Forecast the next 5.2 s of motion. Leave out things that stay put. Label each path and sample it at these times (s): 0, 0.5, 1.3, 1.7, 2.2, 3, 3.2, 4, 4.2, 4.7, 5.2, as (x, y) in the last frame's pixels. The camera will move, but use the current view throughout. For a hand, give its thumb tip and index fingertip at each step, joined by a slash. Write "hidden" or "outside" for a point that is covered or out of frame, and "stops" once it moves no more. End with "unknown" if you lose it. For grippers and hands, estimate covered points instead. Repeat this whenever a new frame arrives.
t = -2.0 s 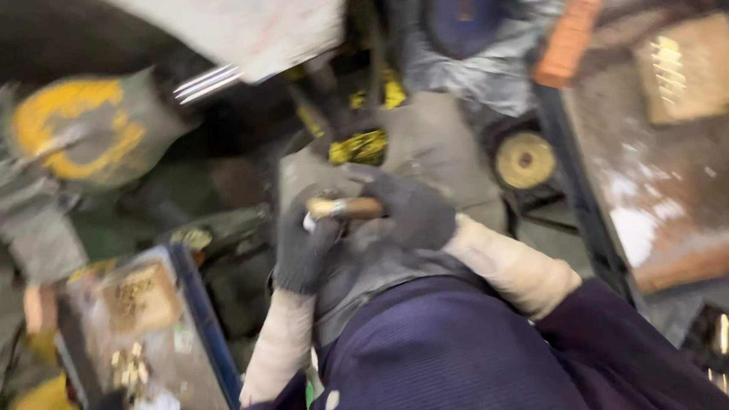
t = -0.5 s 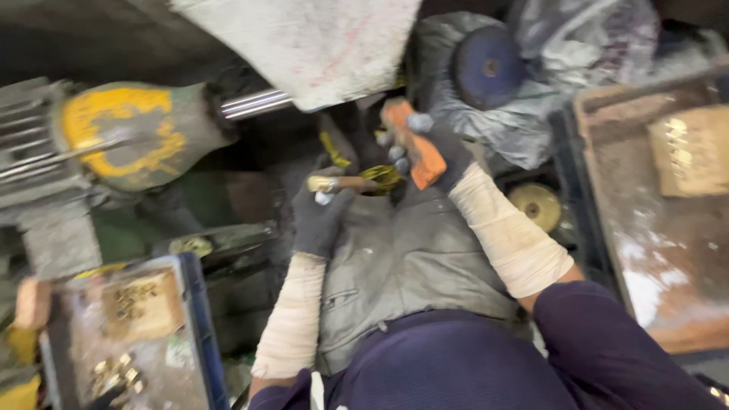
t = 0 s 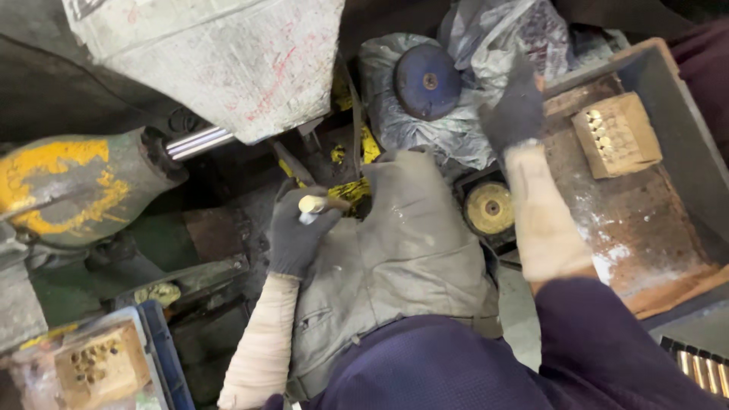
wooden-handled holder with brass cap: (321, 204) (376, 168) (361, 166) (362, 165) (361, 167) (367, 161) (364, 166) (363, 163) (368, 160) (364, 160) (369, 173)
orange polishing compound bar: (468, 158) (554, 149) stops
small white rag: (308, 218) (327, 184) (354, 177) (356, 177) (355, 178) (337, 176) (346, 177) (367, 169) (370, 166) (367, 167) (362, 177)
left hand: (337, 211)/(323, 194) (307, 163)/(330, 165) (359, 175)/(339, 169) (355, 176)/(341, 172) (358, 176)/(340, 169) (322, 147)/(347, 157) (331, 153)/(354, 163) (360, 162)/(351, 162) (359, 162)/(352, 162) (361, 161)/(350, 160) (359, 159)/(358, 166)
right hand: (474, 98)/(526, 52) (377, 184)/(370, 163) (375, 156)/(376, 157) (373, 155)/(373, 154) (373, 156)/(374, 156) (364, 178)/(364, 162) (366, 181)/(364, 163) (376, 153)/(377, 151) (378, 160)/(378, 157) (373, 157)/(371, 154) (368, 188)/(373, 173)

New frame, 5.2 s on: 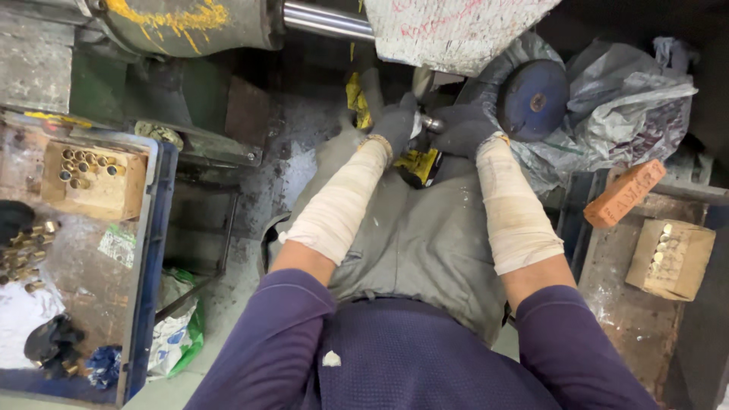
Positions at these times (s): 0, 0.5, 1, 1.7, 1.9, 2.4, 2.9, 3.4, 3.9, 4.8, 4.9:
wooden-handled holder with brass cap: (434, 124) (430, 120) (420, 105) (418, 106) (418, 105) (418, 109) (418, 106) stops
small white rag: (416, 124) (399, 125) (411, 111) stops
left hand: (423, 105)/(416, 111) (399, 86)/(416, 108) (405, 102)/(395, 95) stops
right hand: (427, 140)/(436, 126) (418, 135)/(427, 114) (434, 110)/(432, 104) (428, 112)/(428, 105) (429, 109)/(428, 104) (429, 112)/(430, 109) (426, 105)/(427, 102) stops

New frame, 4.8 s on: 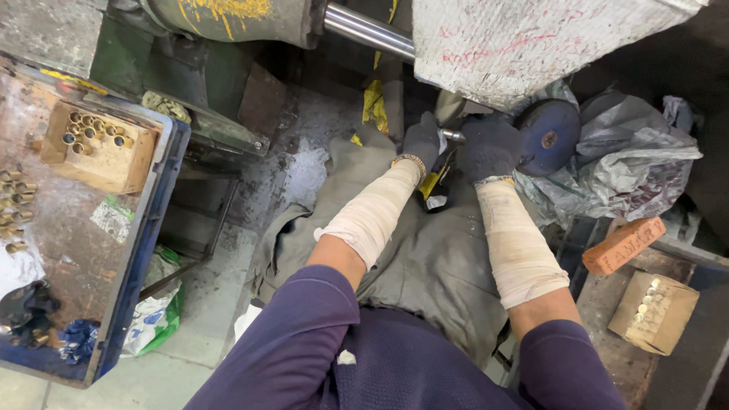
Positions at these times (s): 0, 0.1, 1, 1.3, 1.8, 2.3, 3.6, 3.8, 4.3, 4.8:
wooden-handled holder with brass cap: (457, 137) (457, 134) (444, 126) (449, 123) (452, 120) (447, 122) (456, 121) (453, 122) (452, 122) (454, 138)
small white rag: (442, 141) (441, 140) (411, 135) (406, 130) (411, 126) (415, 129) (407, 125) (407, 126) (408, 128) (436, 145)
left hand: (439, 129)/(431, 125) (439, 127)/(431, 124) (405, 105)/(417, 120) (396, 98)/(407, 116) (407, 99)/(419, 120) (410, 100)/(426, 120) (407, 98)/(421, 119) (403, 99)/(420, 117) (408, 99)/(430, 111) (430, 122)/(429, 135)
right hand: (465, 141)/(466, 138) (464, 139)/(466, 137) (458, 128)/(460, 128) (462, 132)/(461, 126) (465, 124)/(465, 121) (463, 125)/(461, 123) (471, 122)/(469, 118) (470, 126)/(468, 120) (472, 126)/(471, 125) (467, 142)/(469, 138)

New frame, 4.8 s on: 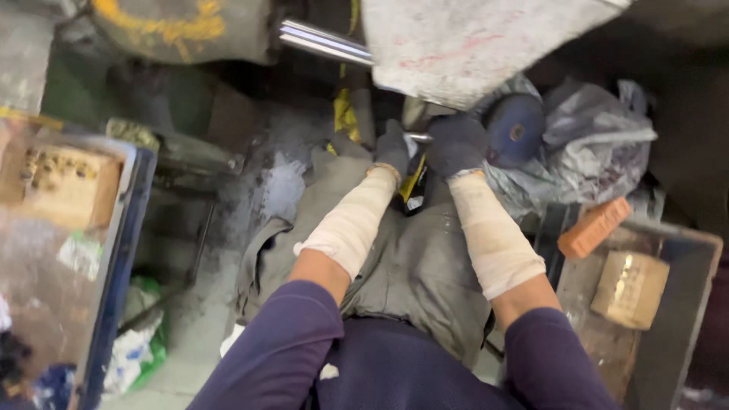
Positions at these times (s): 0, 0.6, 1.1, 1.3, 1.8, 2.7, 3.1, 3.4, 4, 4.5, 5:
wooden-handled holder with brass cap: (423, 138) (414, 134) (415, 132) (416, 131) (418, 130) (417, 136) (422, 153) (409, 247) (425, 225) (441, 132) (444, 130)
small white rag: (410, 146) (415, 134) (413, 134) (413, 133) (415, 131) (415, 133) (414, 145) (408, 197) (417, 182) (428, 136) (432, 138)
left hand: (400, 124)/(401, 137) (405, 120)/(402, 126) (405, 120)/(398, 123) (406, 123)/(400, 123) (398, 110)/(405, 123) (409, 122)/(401, 121) (419, 128)/(413, 128) (430, 198)/(435, 186) (438, 166)/(442, 170) (424, 122)/(423, 130) (428, 128)/(421, 129)
right hand: (436, 139)/(437, 135) (420, 139)/(426, 135) (420, 135)/(427, 134) (419, 136)/(423, 133) (422, 136)/(427, 131) (421, 136)/(427, 132) (416, 162)/(426, 158) (396, 247)/(378, 243) (412, 240)/(399, 221) (453, 138)/(453, 135) (455, 130)/(458, 130)

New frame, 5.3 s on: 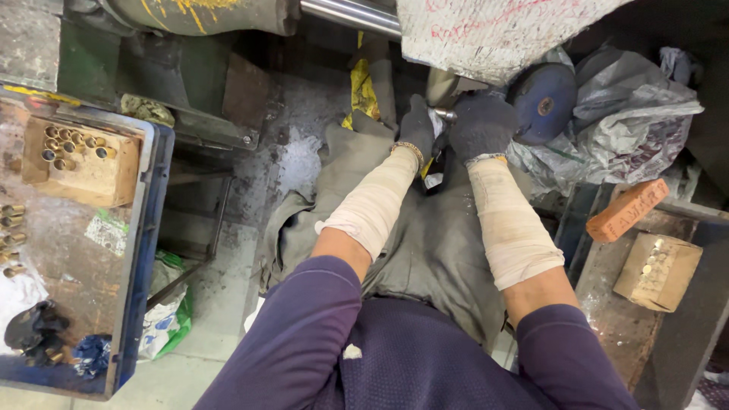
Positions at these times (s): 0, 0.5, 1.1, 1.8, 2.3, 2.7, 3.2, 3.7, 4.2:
left hand: (424, 101)/(431, 117) (430, 134)/(427, 126) (428, 136)/(427, 125) (416, 99)/(433, 121) (425, 105)/(427, 118) (423, 98)/(433, 118) (428, 99)/(434, 120) (424, 97)/(437, 123) (430, 103)/(427, 112)

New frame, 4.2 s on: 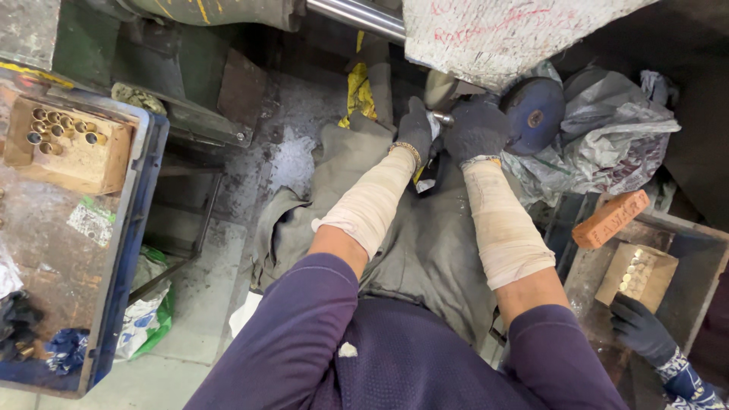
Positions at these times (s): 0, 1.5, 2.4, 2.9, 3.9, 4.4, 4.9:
wooden-handled holder with brass cap: (445, 118) (433, 301) (448, 134) stops
small white rag: (433, 124) (438, 218) (424, 137) (419, 141) stops
left hand: (428, 106)/(426, 115) (462, 222)/(488, 193) (424, 126)/(413, 117) (419, 130)/(407, 126) (415, 123)/(408, 132) (411, 119)/(421, 138) (406, 118)/(418, 131)
right hand: (453, 119)/(456, 117) (418, 318)/(397, 296) (461, 138)/(460, 135) (463, 138)/(461, 136) (460, 140)/(460, 137) (456, 145)/(456, 142) (460, 141)/(455, 134)

